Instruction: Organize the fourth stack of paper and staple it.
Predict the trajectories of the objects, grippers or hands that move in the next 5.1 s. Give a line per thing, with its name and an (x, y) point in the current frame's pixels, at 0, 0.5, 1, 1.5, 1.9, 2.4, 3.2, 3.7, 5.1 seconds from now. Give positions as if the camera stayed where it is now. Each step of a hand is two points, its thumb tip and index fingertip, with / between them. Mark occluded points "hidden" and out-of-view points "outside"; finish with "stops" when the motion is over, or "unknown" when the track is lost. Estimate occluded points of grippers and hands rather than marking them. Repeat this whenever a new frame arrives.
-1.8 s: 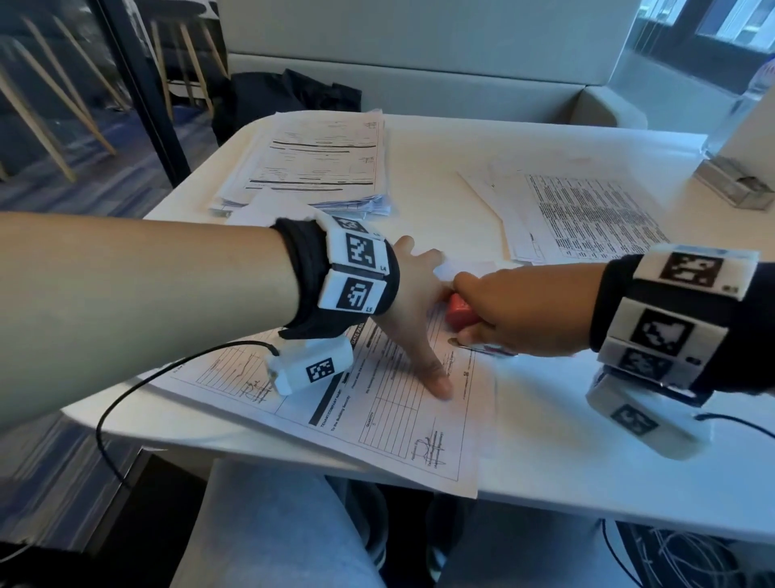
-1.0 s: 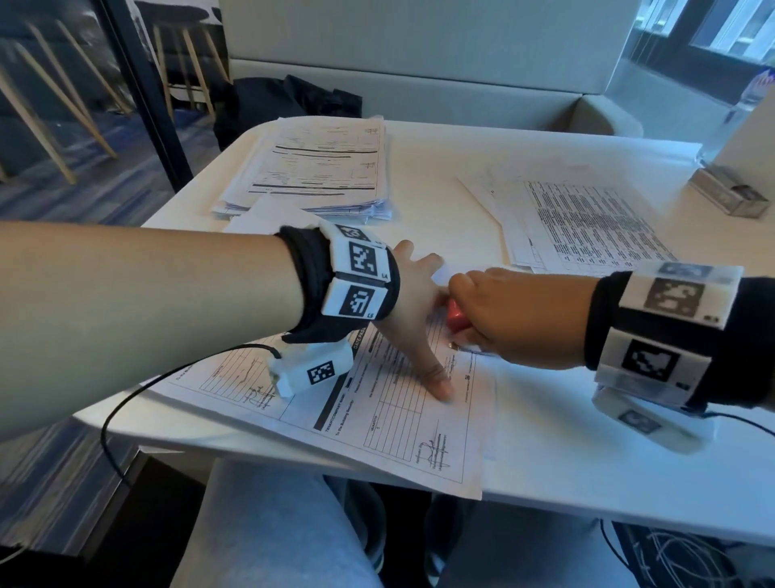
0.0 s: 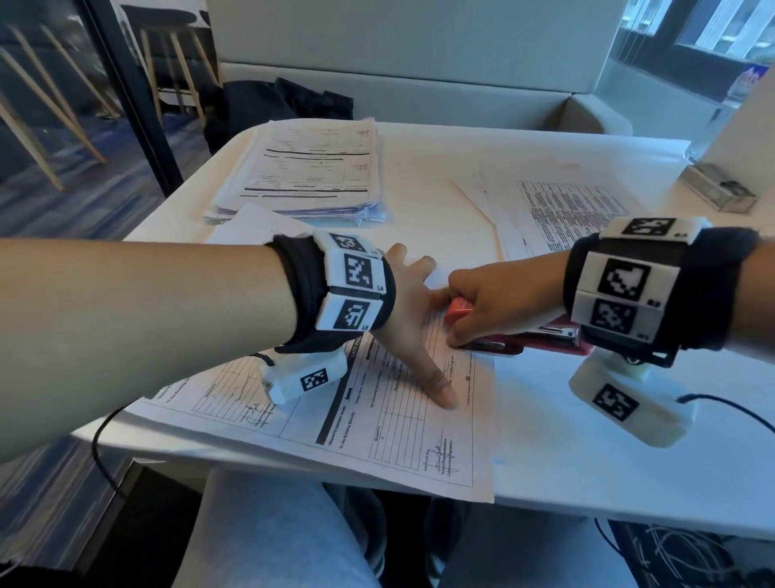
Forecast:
red stapler: (518, 335) (507, 341) (521, 333) (461, 333) (457, 337) (530, 331) (492, 325) hidden hidden
left hand: (458, 402)/(463, 292) (469, 367)/(457, 306) (471, 369)/(468, 285) (467, 382)/(457, 294) (472, 388)/(449, 312) (428, 331)/(440, 290) (477, 342)/(448, 343) unknown
right hand: (442, 339)/(455, 316) (442, 338)/(453, 309) (452, 339)/(477, 335) (445, 342)/(439, 305) (456, 338)/(460, 323) (450, 322)/(478, 293) (465, 359)/(486, 330) unknown

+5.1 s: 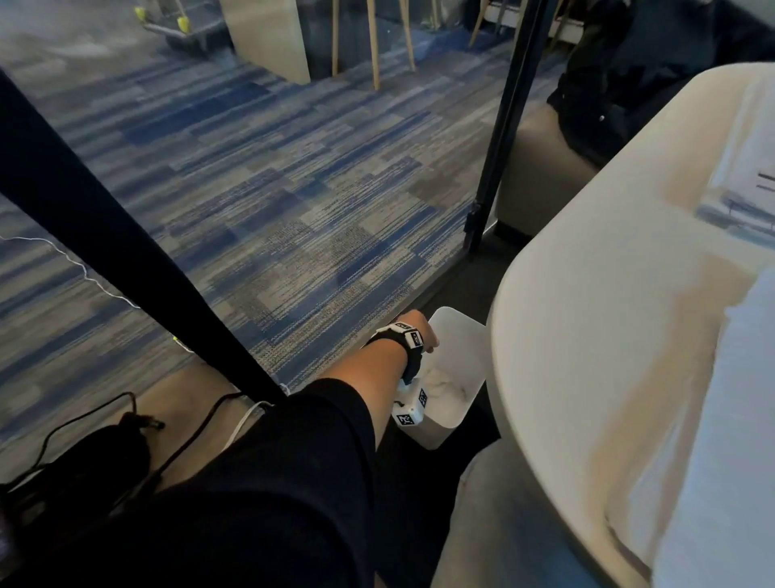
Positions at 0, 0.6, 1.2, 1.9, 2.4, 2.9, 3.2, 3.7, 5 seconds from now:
stack of printed forms with black bars: (727, 461) (727, 461) (727, 461) (649, 472) (669, 474) (696, 487) (714, 501) (741, 528) outside

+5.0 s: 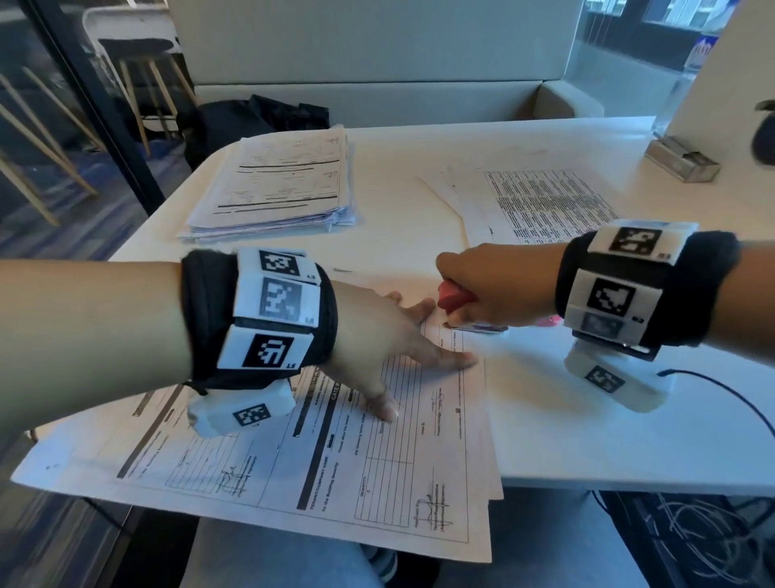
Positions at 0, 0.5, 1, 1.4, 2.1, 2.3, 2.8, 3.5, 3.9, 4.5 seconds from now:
red stapler: (472, 304) (492, 308) (513, 312) (513, 305) (525, 306) (517, 310) (527, 308) (522, 305) (523, 311) hidden
stack of printed forms with black bars: (309, 418) (308, 416) (308, 416) (308, 416) (319, 393) (315, 395) (323, 390) (322, 378) stops

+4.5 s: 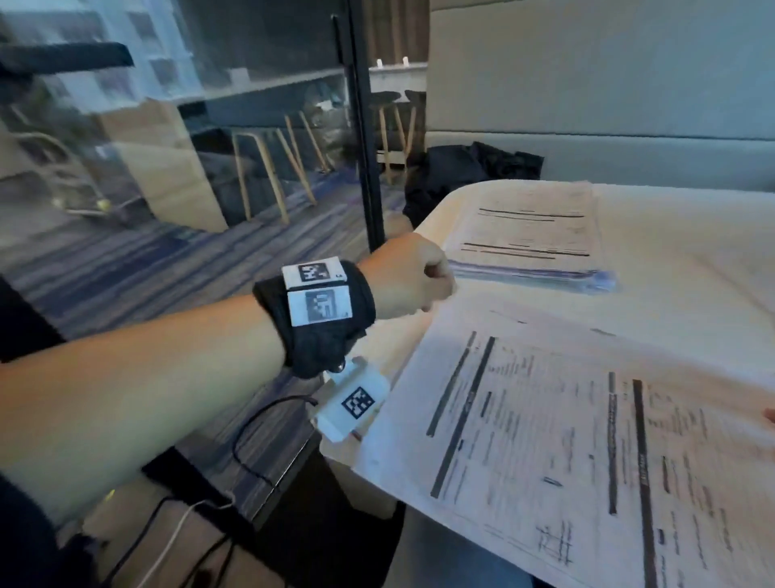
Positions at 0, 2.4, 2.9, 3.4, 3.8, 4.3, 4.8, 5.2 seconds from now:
stack of printed forms with black bars: (599, 449) (599, 449) (574, 440) (658, 384) outside outside outside outside

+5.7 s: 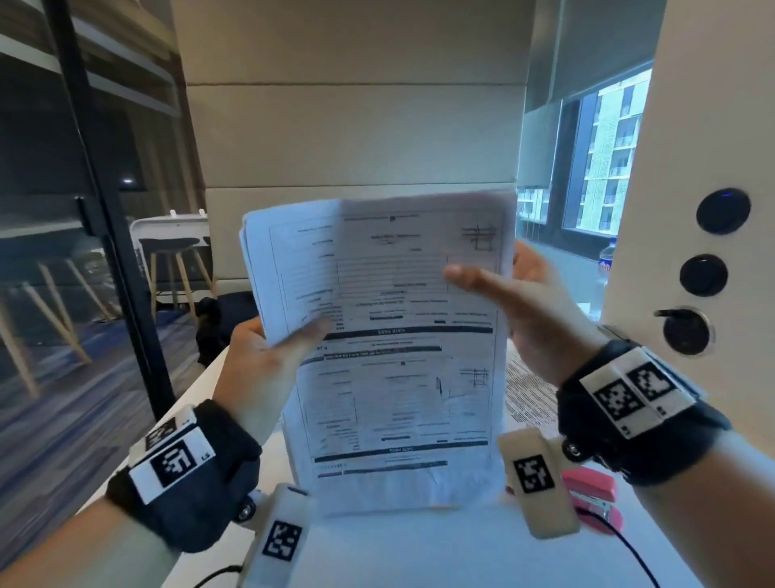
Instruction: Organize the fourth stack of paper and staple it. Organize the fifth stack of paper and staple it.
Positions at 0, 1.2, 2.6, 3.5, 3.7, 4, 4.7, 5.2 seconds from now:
red stapler: (590, 498) (553, 491) (496, 189) (512, 285) (488, 402) (436, 478) (445, 478) (485, 482)
stack of printed forms with black bars: (390, 358) (384, 391) (481, 413) (357, 378) (314, 347) (288, 351) (318, 364) (344, 327)
left hand: (329, 319)/(333, 299) (335, 372)/(341, 363) (416, 381)/(439, 393) (314, 329)/(318, 340) (272, 313)/(266, 317) (259, 324)/(241, 336) (311, 376)/(296, 353) (455, 379)/(439, 356)
right hand: (445, 278)/(454, 244) (550, 520)/(553, 484) (498, 149)/(482, 164) (495, 260)/(498, 265) (464, 399)/(475, 391) (440, 508)/(432, 492) (448, 504)/(451, 492) (553, 464)/(504, 426)

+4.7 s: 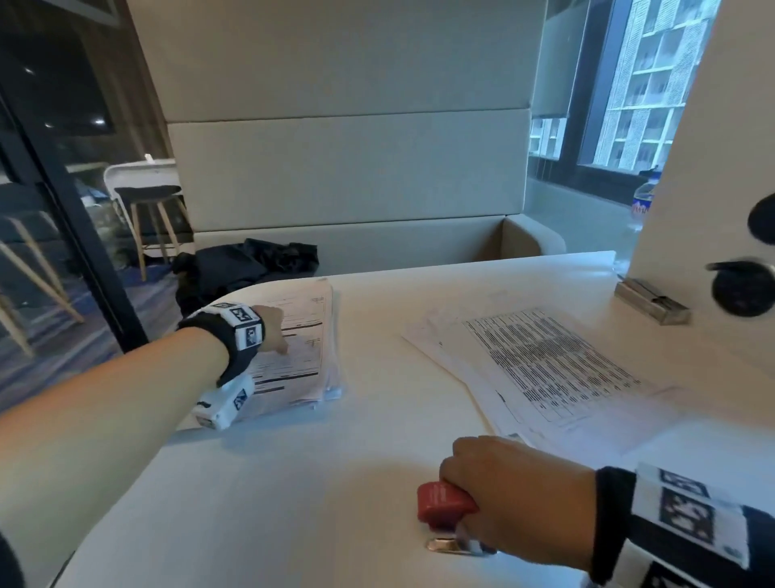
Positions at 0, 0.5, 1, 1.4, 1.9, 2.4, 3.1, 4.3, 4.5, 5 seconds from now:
red stapler: (451, 509) (506, 517) (506, 517) (506, 517) (506, 517) (506, 517) (506, 517) (466, 561) (455, 586) outside
stack of printed forms with black bars: (285, 349) (289, 324) stops
stack of sheets printed with a table: (545, 364) (545, 364) (540, 373) (546, 370) (611, 306) (549, 200) outside outside stops
left hand: (290, 349)/(273, 322) (460, 352)/(441, 322) (441, 360)/(414, 338) (457, 296)/(454, 294) (516, 222)/(537, 214) (423, 213)/(417, 204) (197, 403)/(205, 406) outside/(431, 493) outside/(425, 476) outside/(429, 476)
right hand: (453, 527)/(457, 505) (582, 462)/(520, 412) (590, 486)/(525, 434) (568, 475)/(528, 432) (581, 271)/(628, 153) (614, 128)/(623, 155) (491, 473)/(488, 451) (482, 554)/(480, 531) outside/(445, 558) outside/(445, 576)

